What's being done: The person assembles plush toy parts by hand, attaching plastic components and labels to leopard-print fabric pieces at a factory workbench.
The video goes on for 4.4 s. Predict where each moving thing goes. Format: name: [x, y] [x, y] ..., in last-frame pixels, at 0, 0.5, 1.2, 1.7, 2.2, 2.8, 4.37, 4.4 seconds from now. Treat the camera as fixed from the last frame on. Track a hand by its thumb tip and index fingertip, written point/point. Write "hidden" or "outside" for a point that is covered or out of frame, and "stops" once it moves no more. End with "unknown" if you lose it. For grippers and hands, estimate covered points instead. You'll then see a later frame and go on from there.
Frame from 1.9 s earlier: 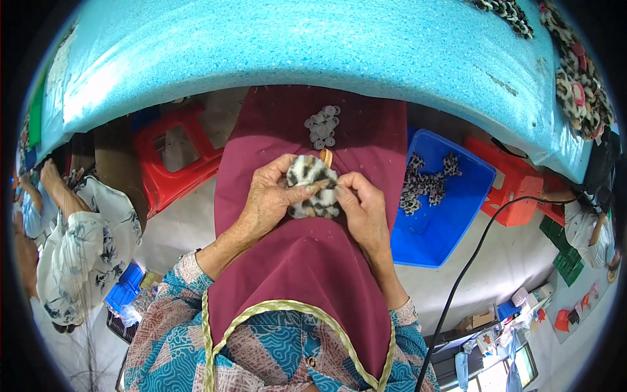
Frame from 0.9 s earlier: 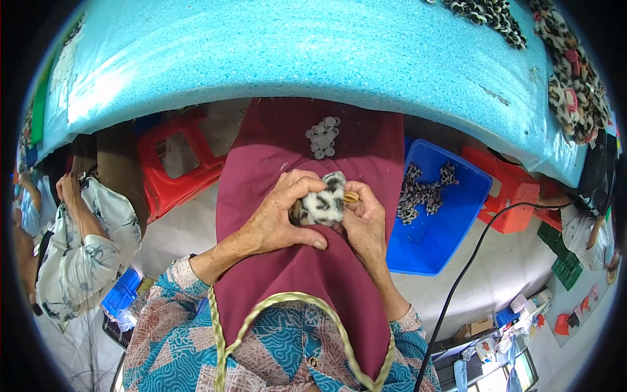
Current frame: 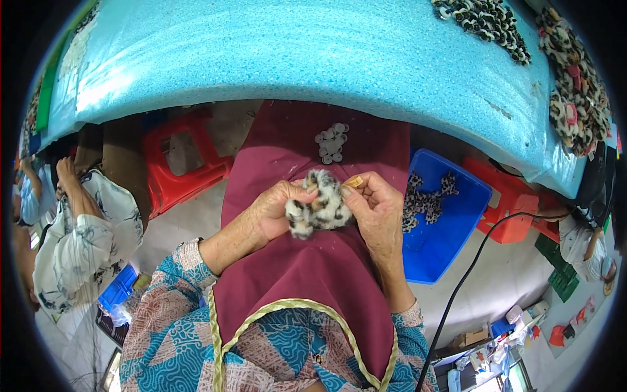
leopard-print plush toy piece with orange loop: [318, 204] [321, 211] [325, 215] [322, 218] [318, 201] [317, 194] stops
black plastic toy eye: hidden hidden hidden hidden hidden [510, 61] [336, 198] [336, 198]
left hand: [314, 189]/[330, 186] [327, 202]/[337, 196] [327, 194]/[342, 202] [327, 200]/[338, 202] [314, 183]/[325, 182] [315, 175]/[324, 174] [319, 173]/[332, 175] [320, 175]/[331, 176]
right hand: [345, 187]/[346, 186] [353, 184]/[356, 183] [359, 189]/[365, 185] [359, 193]/[362, 189] [539, 94]/[542, 84] [513, 77]/[519, 66] [342, 203]/[342, 189] [342, 203]/[342, 190]

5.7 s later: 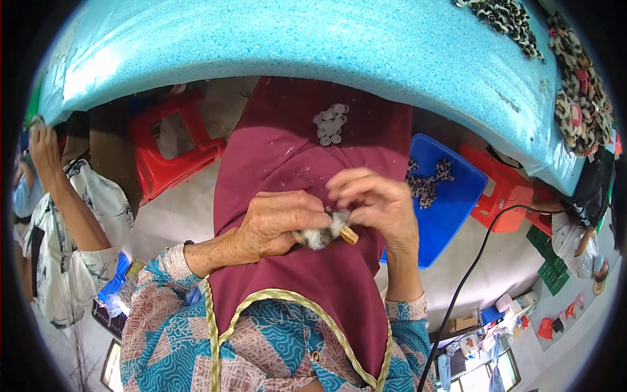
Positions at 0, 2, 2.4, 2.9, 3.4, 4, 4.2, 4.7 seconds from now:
leopard-print plush toy piece with orange loop: [323, 229] [301, 234] [300, 232] [296, 240] [309, 249] stops
left hand: [309, 228]/[326, 217] [281, 255]/[286, 247] [285, 245]/[290, 236] [284, 241]/[284, 237] [295, 239]/[312, 231] [289, 238]/[311, 233] [287, 237]/[309, 230] [292, 245]/[312, 237]
right hand: [349, 215]/[349, 199] [318, 269]/[317, 266] [320, 248]/[315, 237] [316, 256]/[312, 247] [326, 248]/[325, 241] [344, 141]/[344, 129] [344, 142]/[342, 133] [337, 193]/[333, 181]

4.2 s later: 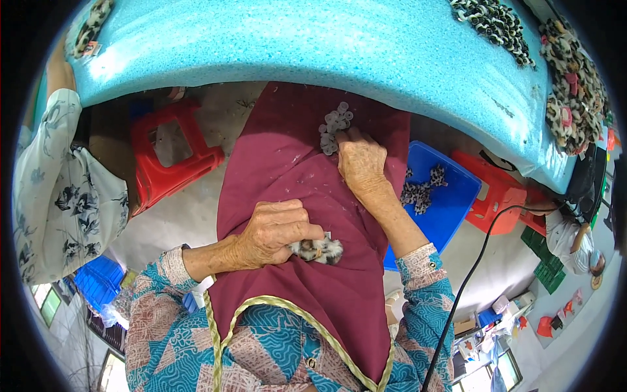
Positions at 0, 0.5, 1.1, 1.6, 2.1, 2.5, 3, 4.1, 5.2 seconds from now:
leopard-print plush toy piece with orange loop: [317, 249] [320, 248] [319, 247] [323, 244] [319, 253] [319, 253] [310, 247] [304, 229] [313, 206]
translucent white plastic washer: hidden [339, 196] [314, 220] [316, 218] [311, 230] [311, 229] [309, 222] hidden hidden
left hand: [292, 241]/[316, 234] [300, 248]/[320, 239] [301, 247]/[321, 236] [307, 262]/[319, 231] [304, 257]/[315, 241] [304, 255]/[313, 254] [296, 259]/[307, 237] [297, 227]/[312, 206] [309, 201]/[320, 188]
right hand: [344, 149]/[342, 140] [343, 197]/[339, 185] [323, 226]/[313, 214] [333, 222]/[321, 207] [321, 233]/[316, 219] [313, 232]/[309, 221] [316, 226]/[308, 217] [318, 229]/[322, 220] [334, 182]/[341, 172]

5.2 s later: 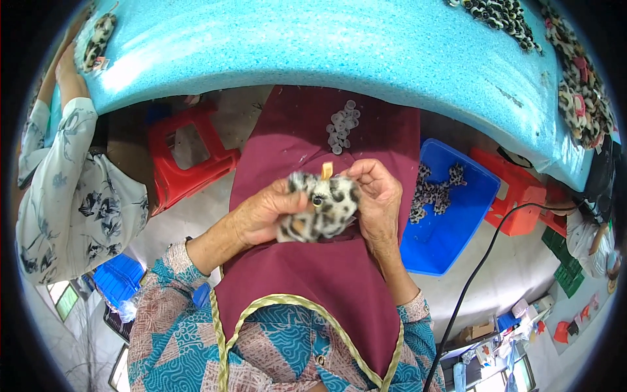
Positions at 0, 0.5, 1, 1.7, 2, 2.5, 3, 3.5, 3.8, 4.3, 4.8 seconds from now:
leopard-print plush toy piece with orange loop: [319, 207] [318, 202] [309, 193] [312, 187] [322, 169] [315, 176] [318, 176] [327, 185] [330, 204] [309, 237] [274, 262]
black plastic toy eye: [316, 200] [313, 192] [305, 182] [308, 178] [317, 157] [315, 163] [323, 172] hidden hidden hidden hidden
black plastic toy eye: hidden hidden [550, 49] [532, 50] [534, 117] [357, 185] [342, 179] hidden hidden hidden hidden
left hand: [314, 202]/[326, 189] [319, 208]/[330, 193] [315, 197]/[332, 171] [316, 188]/[326, 167] [329, 170]/[336, 153] [329, 170]/[335, 157] [335, 176]/[326, 155] [344, 206]/[336, 180] [343, 225]/[339, 197] [319, 240]/[318, 215] [290, 264]/[282, 245]
right hand: [341, 183]/[347, 173] [338, 171]/[343, 158] [462, 145]/[463, 136] [535, 59]/[533, 45] [523, 122]/[527, 106] [366, 188]/[363, 167] [348, 183]/[348, 167] [355, 193]/[355, 183] [352, 195]/[349, 188] [332, 219]/[343, 223] [303, 250]/[315, 255]

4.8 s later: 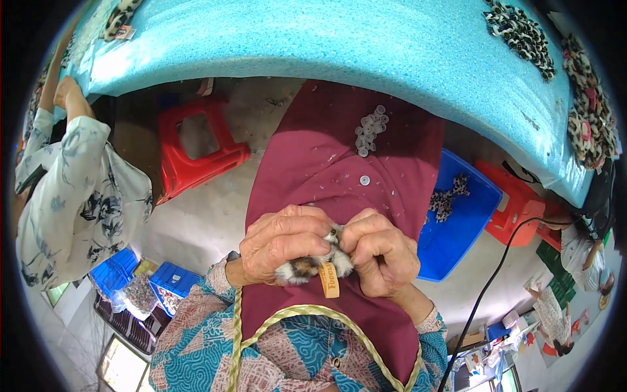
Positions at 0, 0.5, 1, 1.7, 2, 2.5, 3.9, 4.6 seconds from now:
leopard-print plush toy piece with orange loop: [315, 260] [331, 268] [323, 253] [327, 235] [328, 223] [333, 218] [345, 212] [348, 211]
translucent white plastic washer: [364, 180] [364, 180] [375, 172] [339, 212] [343, 206] hidden hidden hidden
left hand: [329, 262]/[328, 243] [332, 275]/[337, 259] [328, 265]/[334, 251] [332, 248]/[336, 229] [337, 218]/[341, 195] [341, 224]/[344, 196] [336, 205]/[356, 192] [344, 188]/[363, 190]
right hand: [345, 249]/[358, 254] [380, 181]/[381, 174] [373, 177]/[373, 164] [346, 215]/[343, 196] [352, 208]/[353, 196] [351, 227]/[358, 211] [376, 197]/[376, 189] [367, 176]/[365, 177]

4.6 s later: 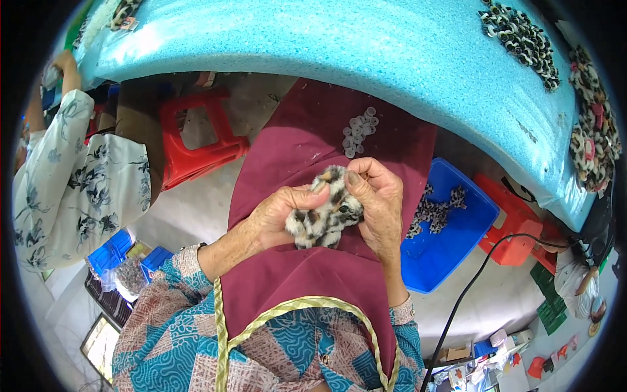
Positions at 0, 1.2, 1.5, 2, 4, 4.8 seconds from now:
leopard-print plush toy piece with orange loop: [324, 209] [322, 194] [322, 194] [323, 193] [331, 190] [344, 205]
black plastic toy eye: hidden hidden hidden [545, 79] [345, 192] hidden
left hand: [322, 185]/[344, 189] [312, 169]/[334, 170] [313, 171]/[333, 169] [315, 171]/[335, 168] [333, 176]/[342, 172] [338, 211]/[346, 192]
right hand: [346, 175]/[346, 176] [555, 95]/[557, 85] [543, 84]/[547, 75] [544, 93]/[550, 78] [347, 199]/[349, 184] [352, 202]/[359, 200]

